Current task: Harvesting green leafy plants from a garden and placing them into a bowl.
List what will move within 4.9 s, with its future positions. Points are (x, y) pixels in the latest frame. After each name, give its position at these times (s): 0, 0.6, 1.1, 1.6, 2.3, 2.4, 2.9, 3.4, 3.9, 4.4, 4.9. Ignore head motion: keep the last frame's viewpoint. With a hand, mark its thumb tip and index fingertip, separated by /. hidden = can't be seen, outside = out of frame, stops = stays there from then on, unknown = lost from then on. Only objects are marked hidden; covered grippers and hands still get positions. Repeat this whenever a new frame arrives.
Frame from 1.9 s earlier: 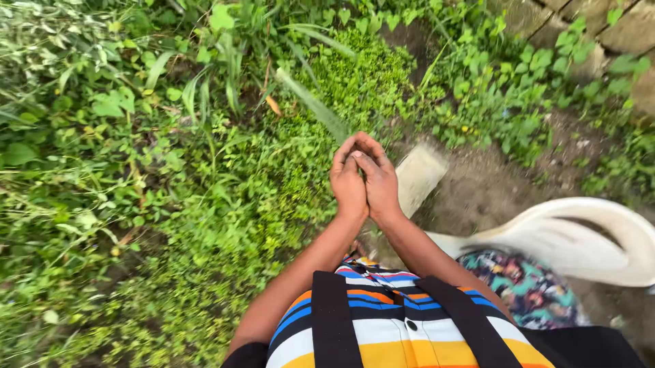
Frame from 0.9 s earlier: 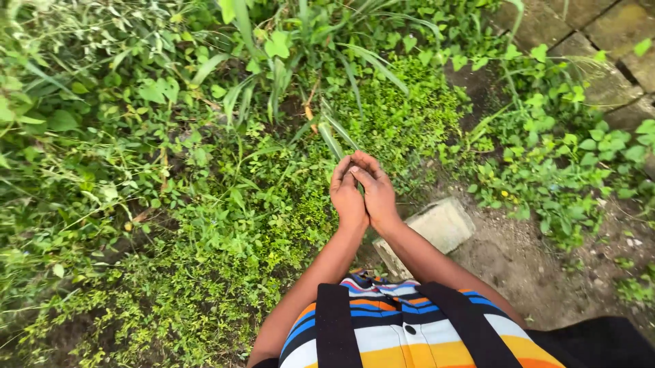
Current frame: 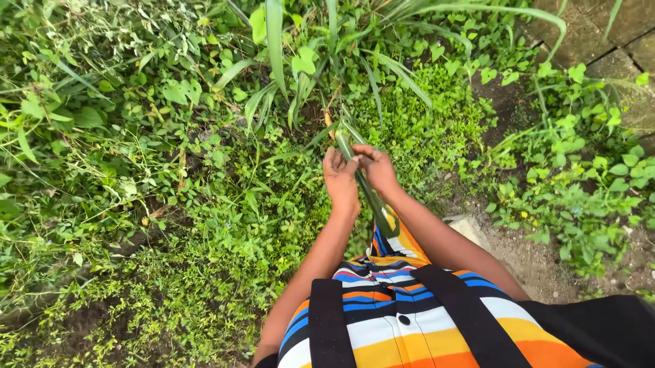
grass stalk with long blades: (356, 172) (353, 93) (331, 31) (286, 18) (409, 52) (410, 55) (371, 60) hidden hidden hidden hidden
left hand: (354, 159)/(334, 146) (331, 76)/(323, 64) (302, 2)/outside outside (237, 108)/(230, 103) (247, 117)/(243, 112) (278, 157)/(276, 153) (287, 166)/(287, 161) (313, 181)/(315, 178) (325, 193)/(328, 189) (323, 191)/(326, 186)
right hand: (358, 157)/(353, 147) (374, 108)/(368, 100) (373, 96)/(366, 74) (370, 59)/(365, 44) (406, 53)/(409, 54) (406, 56)/(409, 56) (370, 67)/(374, 51) (321, 129)/(322, 128) (329, 185)/(326, 183) (354, 185)/(354, 185) (352, 174)/(353, 171)

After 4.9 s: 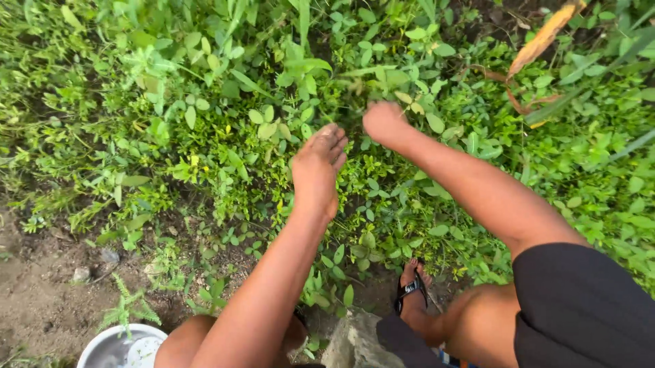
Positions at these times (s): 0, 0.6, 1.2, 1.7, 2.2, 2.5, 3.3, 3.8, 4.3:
bunch of leafy green plants: hidden hidden hidden hidden hidden hidden (336, 119) (308, 129) (295, 129)
left hand: (325, 130)/(335, 121) (309, 126)/(316, 118) (288, 95)/(301, 86) (287, 92)/(299, 83) (302, 92)/(312, 83) (302, 92)/(312, 83) (338, 113)/(335, 92) (292, 101)/(286, 81) (277, 101)/(272, 83)
right hand: (372, 122)/(375, 118) (372, 125)/(360, 126) (346, 128)/(342, 121) (347, 123)/(350, 124) (346, 127)/(350, 128) (346, 128)/(348, 130) (328, 82)/(316, 77) (360, 119)/(347, 123) (349, 126)/(354, 125)

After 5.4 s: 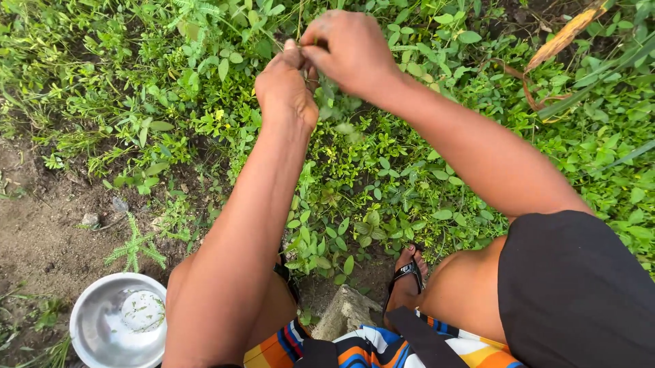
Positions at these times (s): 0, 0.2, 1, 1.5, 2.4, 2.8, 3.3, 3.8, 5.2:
bunch of leafy green plants: (319, 84) (311, 79) (293, 63) (313, 65) (330, 78) (323, 83) (325, 96) (299, 81) (311, 74)
left hand: (292, 42)/(299, 42) (284, 43)/(293, 41) (263, 36)/(260, 25) (284, 38)/(284, 24) (305, 46)/(306, 34) (298, 38)/(301, 26) (307, 50)/(308, 40) (272, 40)/(265, 40) (289, 38)/(286, 34)
right hand: (306, 50)/(307, 42) (301, 56)/(303, 48) (351, 86)/(354, 87) (393, 71)/(394, 72) (358, 54)/(365, 52) (287, 23)/(296, 24) (273, 30)/(276, 29) (334, 94)/(336, 93) (369, 104)/(368, 104)

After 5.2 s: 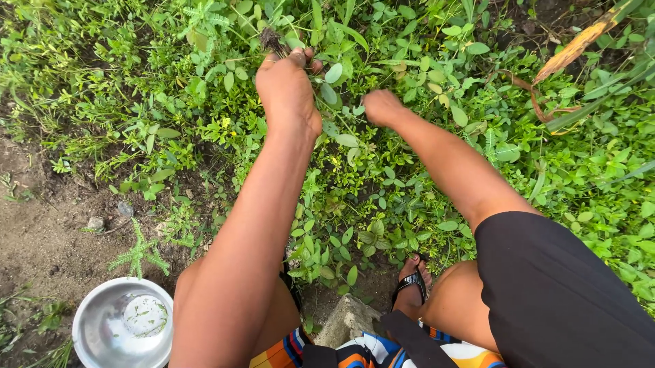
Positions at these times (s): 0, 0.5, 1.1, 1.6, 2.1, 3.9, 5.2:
bunch of leafy green plants: (319, 84) (321, 84) (318, 83) (320, 85) (317, 82) (313, 148) (267, 135)
left hand: (299, 49)/(296, 45) (299, 49)/(296, 43) (295, 49)/(294, 41) (297, 50)/(295, 44) (295, 46)/(293, 42) (297, 114)/(300, 105) (251, 116)/(238, 90)
right hand: (375, 112)/(374, 112) (376, 106)/(364, 100) (372, 104)/(359, 96) (361, 107)/(354, 98) (356, 106)/(349, 101) (303, 94)/(302, 95) (338, 77)/(341, 76)

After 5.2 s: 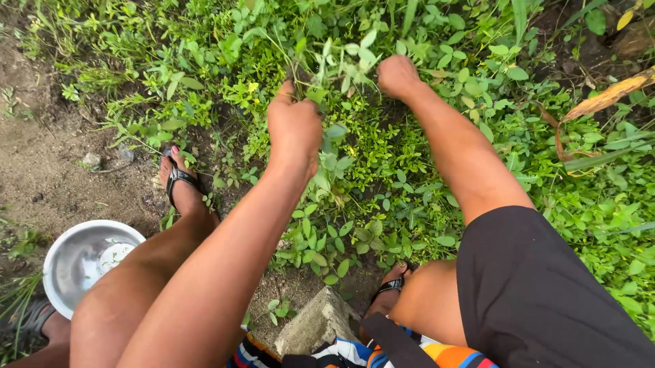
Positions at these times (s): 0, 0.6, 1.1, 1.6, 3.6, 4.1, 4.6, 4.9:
bunch of leafy green plants: (322, 128) (320, 121) (306, 121) (289, 102) hidden (301, 122) (311, 127) (316, 131)
left hand: (313, 106)/(304, 76) (301, 94)/(297, 79) (268, 79)/(270, 71) (258, 77)/(261, 72) unknown
right hand: (385, 80)/(388, 80) (315, 69)/(317, 64) (326, 71)/(314, 66) (343, 86)/(342, 86) (335, 183)/(336, 180) (322, 228)/(328, 230) (340, 257)/(341, 257) (346, 255)/(347, 254)

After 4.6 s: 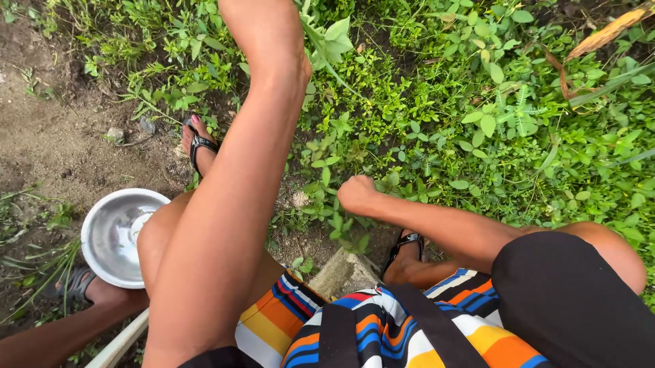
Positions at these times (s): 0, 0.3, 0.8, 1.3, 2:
bunch of leafy green plants: (313, 40) (319, 43) (330, 57) (340, 122) (322, 119)
right hand: (349, 200)/(351, 201) (355, 196)/(356, 197) (368, 172)/(371, 170) (350, 171)/(356, 173) (351, 185)/(352, 186)

